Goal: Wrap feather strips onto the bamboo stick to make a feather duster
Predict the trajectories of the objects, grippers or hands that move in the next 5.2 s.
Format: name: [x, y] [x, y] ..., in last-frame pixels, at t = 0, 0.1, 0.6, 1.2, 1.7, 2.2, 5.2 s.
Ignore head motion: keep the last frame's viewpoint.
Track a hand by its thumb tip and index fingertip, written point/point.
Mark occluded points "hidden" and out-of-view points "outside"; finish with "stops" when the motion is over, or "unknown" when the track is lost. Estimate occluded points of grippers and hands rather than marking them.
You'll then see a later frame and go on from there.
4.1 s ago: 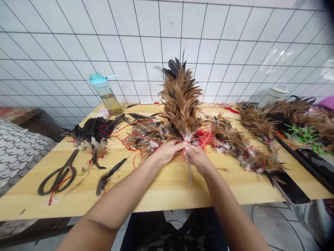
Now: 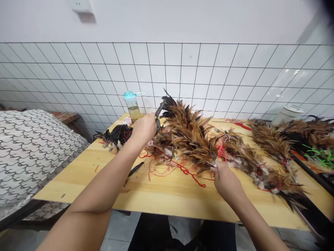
brown feather duster on a stick: [192, 134] [194, 136] [196, 135] [201, 138] [204, 134] [204, 136] hidden
black scissors: [158, 117] [176, 132] [167, 121] [165, 119] [173, 120] [171, 116] [133, 149]
left hand: [158, 124]/[158, 122] [170, 138]/[171, 134] [164, 129]/[163, 127] [163, 125]/[161, 124] [170, 130]/[172, 126] [169, 121]/[172, 116] [132, 154]/[130, 150]
right hand: [214, 167]/[213, 169] [217, 167]/[216, 168] [230, 170]/[227, 170] [237, 173]/[233, 174] [220, 167]/[225, 177] [221, 176]/[227, 187] unknown

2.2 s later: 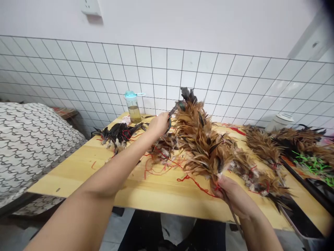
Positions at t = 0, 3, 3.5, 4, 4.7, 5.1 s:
brown feather duster on a stick: [200, 137] hidden [255, 156] stops
black scissors: [170, 117] [130, 146] [121, 153] [124, 155] [119, 158] [119, 158]
left hand: [168, 121]/[170, 117] [130, 151]/[128, 148] [121, 153]/[120, 149] [123, 157]/[124, 149] [115, 173]/[117, 177] [173, 149]/[174, 150]

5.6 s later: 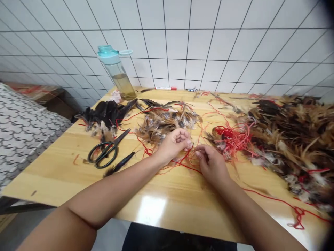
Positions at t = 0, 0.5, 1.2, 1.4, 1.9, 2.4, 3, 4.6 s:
tangled bundle of red string scraps: [233, 139] [233, 139] [233, 139] [233, 139] [228, 137] [254, 77] [213, 95] [209, 102]
left hand: [194, 141]/[189, 138] [195, 146]/[191, 144] [189, 139]/[185, 137] [196, 155]/[194, 154] [235, 150]/[242, 134] [255, 84]/[256, 80] [221, 92]/[227, 80] [261, 139]/[263, 134]
right hand: [198, 152]/[195, 151] [199, 150]/[197, 151] [195, 154]/[194, 149] [195, 154]/[195, 151] [263, 137]/[247, 141] [266, 132]/[255, 138] [271, 132]/[260, 138] [211, 144]/[208, 144]

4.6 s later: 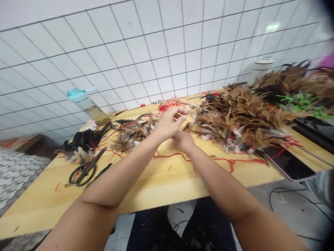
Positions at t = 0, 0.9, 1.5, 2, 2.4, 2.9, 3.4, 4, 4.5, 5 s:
left hand: [185, 117]/[187, 114] [149, 136]/[149, 139] [145, 135]/[145, 137] [139, 130]/[143, 129] [155, 126]/[159, 126] [152, 126]/[153, 127] [145, 138]/[148, 139] [143, 136]/[144, 135] [79, 149]/[82, 150] [84, 168]/[79, 170]
right hand: [171, 135]/[173, 137] [143, 130]/[148, 136] [144, 138]/[147, 142] [160, 122]/[161, 127] [162, 121]/[163, 126] [163, 122]/[162, 128] [151, 134]/[151, 138] [147, 140]/[149, 143] [149, 137]/[152, 141] [151, 140]/[155, 142]

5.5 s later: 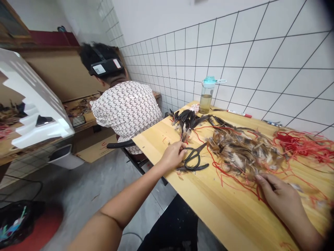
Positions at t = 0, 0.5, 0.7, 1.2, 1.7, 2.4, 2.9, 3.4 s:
long red cord: [235, 180] [235, 180] [235, 180] [235, 180] [235, 180] [228, 179] [235, 169] [321, 111]
strip of black feathers: [187, 121] [185, 120] [182, 118] [185, 120] [188, 123] [215, 118] stops
left hand: [185, 148]/[185, 148] [177, 137]/[175, 138] [167, 131]/[166, 134] [182, 142]/[185, 143] [179, 131]/[181, 129] [213, 162]/[216, 162] [229, 143]/[228, 145] outside
right hand: [255, 176]/[254, 178] [255, 177]/[253, 179] [254, 177]/[252, 179] [254, 176]/[251, 178] [256, 175]/[252, 176] [267, 178]/[262, 180] [269, 179]/[264, 178] [277, 195]/[274, 187]

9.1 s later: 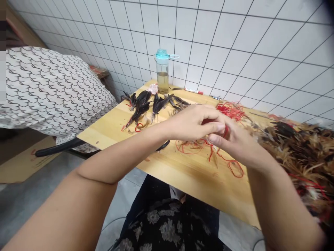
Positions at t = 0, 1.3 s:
black scissors: [163, 146] [148, 131]
long red cord: [215, 148] [186, 132]
left hand: [221, 126]/[219, 134] [156, 137]/[153, 130]
right hand: [207, 137]/[201, 116] [186, 128]/[186, 136]

